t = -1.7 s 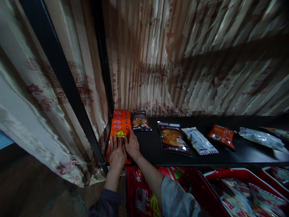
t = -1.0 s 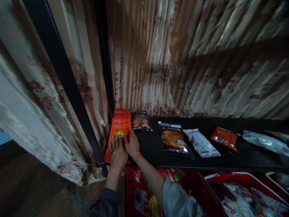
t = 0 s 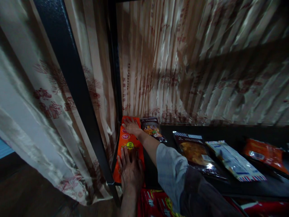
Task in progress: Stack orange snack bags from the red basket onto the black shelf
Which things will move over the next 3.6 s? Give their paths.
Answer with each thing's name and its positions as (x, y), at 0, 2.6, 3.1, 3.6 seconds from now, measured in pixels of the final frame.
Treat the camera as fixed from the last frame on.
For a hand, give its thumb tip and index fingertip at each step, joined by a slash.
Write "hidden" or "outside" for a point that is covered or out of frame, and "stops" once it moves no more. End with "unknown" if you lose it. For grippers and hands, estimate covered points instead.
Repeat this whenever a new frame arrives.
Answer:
orange snack bag: (129, 154) (132, 164) (133, 162) (132, 160)
left hand: (137, 160)/(134, 148) (137, 206)/(138, 185) (140, 192)/(138, 179) (139, 190)/(137, 178)
right hand: (123, 125)/(123, 121) outside outside outside

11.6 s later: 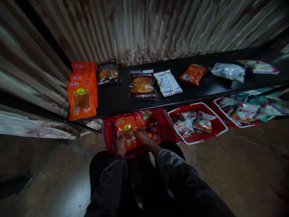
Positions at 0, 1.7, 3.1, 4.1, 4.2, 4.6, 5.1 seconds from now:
orange snack bag: (129, 131) (132, 160) (125, 146) (129, 146) (130, 146) (121, 135) (119, 129)
left hand: (123, 133)/(124, 134) (94, 135)/(98, 130) (101, 136)/(99, 131) (113, 169)/(114, 148) (113, 168)/(113, 147) (106, 152)/(105, 137) (105, 146)/(103, 131)
right hand: (135, 128)/(137, 129) (159, 137)/(143, 125) (142, 128)/(142, 125) unknown

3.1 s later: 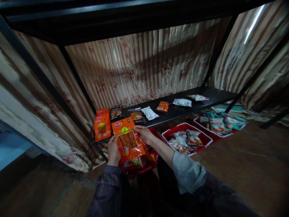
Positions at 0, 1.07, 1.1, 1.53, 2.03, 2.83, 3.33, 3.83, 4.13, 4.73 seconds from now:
orange snack bag: (128, 139) (129, 135) (129, 136) (126, 133) (125, 131) (125, 129) (126, 129) (124, 129) (118, 128) (119, 138)
left hand: (118, 136)/(117, 136) (124, 143)/(123, 139) (124, 143)/(123, 139) (120, 140)/(119, 136) (120, 137)/(119, 134) (125, 146)/(122, 131) (125, 146)/(122, 134) (122, 135)/(115, 130) (125, 134)/(117, 129) (116, 137)/(118, 136)

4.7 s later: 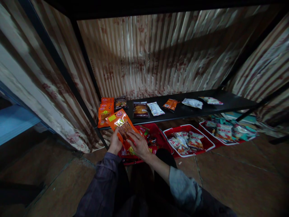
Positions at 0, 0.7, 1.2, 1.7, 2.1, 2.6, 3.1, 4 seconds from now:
orange snack bag: (123, 127) (133, 138) (134, 136) (134, 134) (134, 135) (133, 132) (130, 129) (130, 120)
left hand: (120, 126)/(122, 126) (127, 132)/(131, 133) (127, 131)/(133, 131) (125, 131)/(130, 131) (125, 131)/(129, 131) (128, 142)/(128, 131) (126, 139)/(125, 129) (135, 135)/(133, 123)
right hand: (129, 140)/(126, 132) (139, 122)/(139, 122) (141, 121)/(141, 121) (141, 121)/(142, 121) (139, 126)/(141, 124) (139, 124)/(140, 122) (138, 131)/(138, 128) (134, 127)/(132, 122)

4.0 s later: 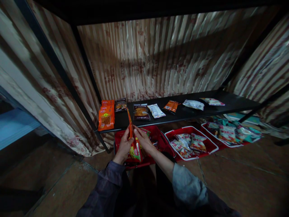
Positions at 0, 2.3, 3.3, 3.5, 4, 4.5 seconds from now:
orange snack bag: (130, 124) (121, 133) (108, 118) (108, 118) (106, 118) (105, 118)
left hand: (135, 139)/(133, 127) (116, 143)/(116, 142) (105, 126)/(102, 122) (105, 125)/(102, 121) (106, 126)/(103, 122) (108, 126)/(105, 122)
right hand: (134, 131)/(132, 126) (125, 134)/(126, 134) (111, 118)/(112, 117) (110, 118)/(111, 117) (108, 119)/(108, 118) unknown

